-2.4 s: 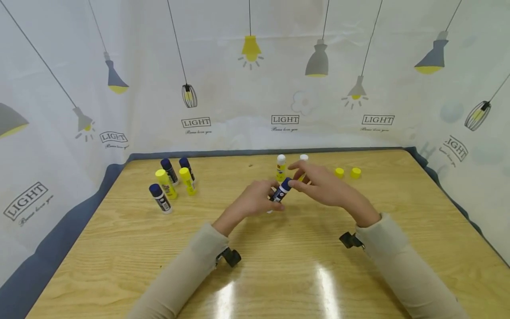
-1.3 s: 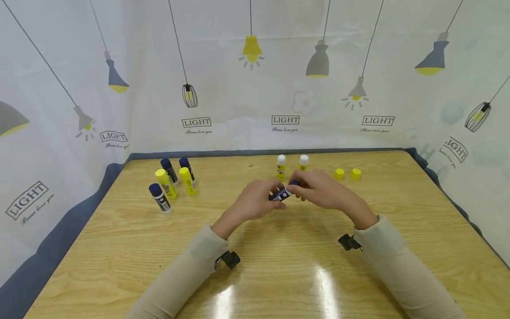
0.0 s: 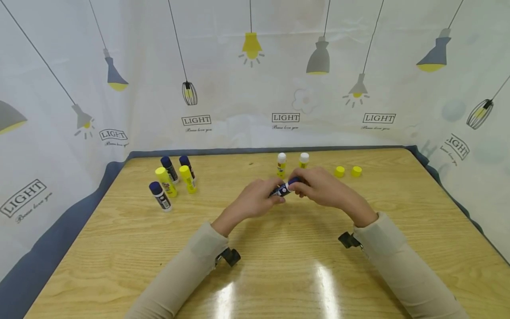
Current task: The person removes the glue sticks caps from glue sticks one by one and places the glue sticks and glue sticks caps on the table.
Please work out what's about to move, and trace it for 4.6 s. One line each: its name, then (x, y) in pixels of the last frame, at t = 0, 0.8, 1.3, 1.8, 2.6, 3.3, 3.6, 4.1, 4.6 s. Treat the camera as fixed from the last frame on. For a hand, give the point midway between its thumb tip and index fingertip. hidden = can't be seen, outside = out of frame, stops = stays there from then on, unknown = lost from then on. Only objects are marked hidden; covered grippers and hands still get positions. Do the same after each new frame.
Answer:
navy and white glue stick: (281, 191) (282, 191) (284, 192) (284, 194) (283, 193) (284, 182) stops
navy glue stick cap: (293, 182) (294, 182) (295, 183) (296, 183) (304, 177) (313, 176) (316, 178) (323, 175) (334, 169)
left hand: (285, 192) (285, 194) (286, 196) (287, 197) (287, 194) (289, 181) (290, 183) (289, 181) (284, 182)
right hand: (288, 186) (288, 185) (289, 186) (290, 186) (297, 182) (307, 179) (309, 180) (316, 176) (328, 171)

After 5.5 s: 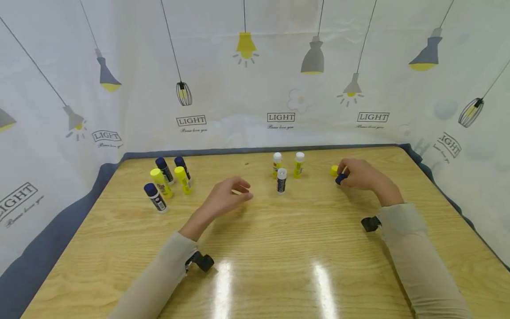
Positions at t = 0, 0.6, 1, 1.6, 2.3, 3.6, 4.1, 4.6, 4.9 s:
yellow glue stick: (184, 183) (184, 183) (184, 181) (183, 178) (187, 180) (216, 193) (235, 193) (257, 195) (271, 196)
yellow glue stick cap: (179, 171) (179, 171) (179, 171) (180, 171) (185, 172) (217, 176) (239, 177) (263, 181) (279, 184)
left hand: (252, 189) (231, 196) (210, 173) (193, 167) (193, 171) (223, 184) (242, 188) (263, 192) (278, 196)
right hand: (335, 178) (334, 181) (335, 181) (338, 175) (335, 171) (314, 172) (301, 175) (293, 178) (288, 178)

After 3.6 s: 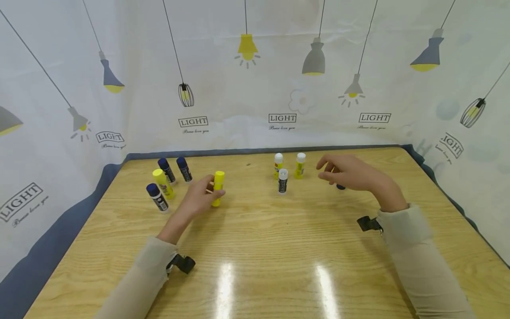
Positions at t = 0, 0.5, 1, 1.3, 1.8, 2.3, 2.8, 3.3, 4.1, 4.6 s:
yellow glue stick: (218, 193) (237, 193) (258, 196) (273, 196) (282, 198) stops
yellow glue stick cap: (219, 176) (241, 177) (264, 181) (281, 185) (293, 192) (293, 189) stops
left hand: (225, 184) (244, 188) (264, 192) (279, 196) (288, 199) stops
right hand: (315, 173) (302, 176) (294, 179) (289, 179) (287, 187) (287, 194) (289, 196) (288, 196) (292, 190) (292, 190)

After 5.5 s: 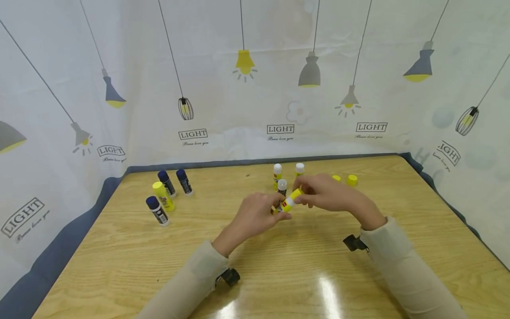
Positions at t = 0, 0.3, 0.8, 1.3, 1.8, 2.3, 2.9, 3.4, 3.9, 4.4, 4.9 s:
yellow glue stick: (284, 206) (291, 208) (308, 194) (306, 189) stops
yellow glue stick cap: (296, 194) (310, 183) (325, 176) (327, 176) (328, 177) (331, 179) (349, 174) (361, 179) (360, 185) (362, 189) (359, 190)
left hand: (287, 210) (295, 209) (310, 194) (306, 186) (304, 192) (295, 208) (271, 208) (232, 194) (174, 175) (158, 194) (164, 200)
right hand: (293, 197) (305, 186) (318, 178) (320, 179) (321, 179) (324, 180) (342, 175) (353, 179) (354, 182) (355, 187) (352, 189)

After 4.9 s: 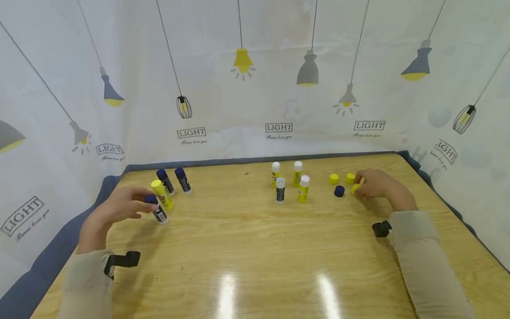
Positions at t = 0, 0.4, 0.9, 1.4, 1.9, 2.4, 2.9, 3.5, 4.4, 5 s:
navy and white glue stick: (157, 209) (157, 209) (157, 209) (161, 208) (174, 206) (192, 207) (212, 210) (236, 210) (270, 200) (273, 204)
left hand: (163, 199) (166, 202) (168, 208) (175, 209) (187, 206) (202, 208) (218, 212) (239, 215) (274, 205) (274, 210)
right hand: (350, 188) (350, 188) (350, 190) (353, 187) (351, 182) (346, 176) (336, 173) (316, 177) (292, 187) (278, 197)

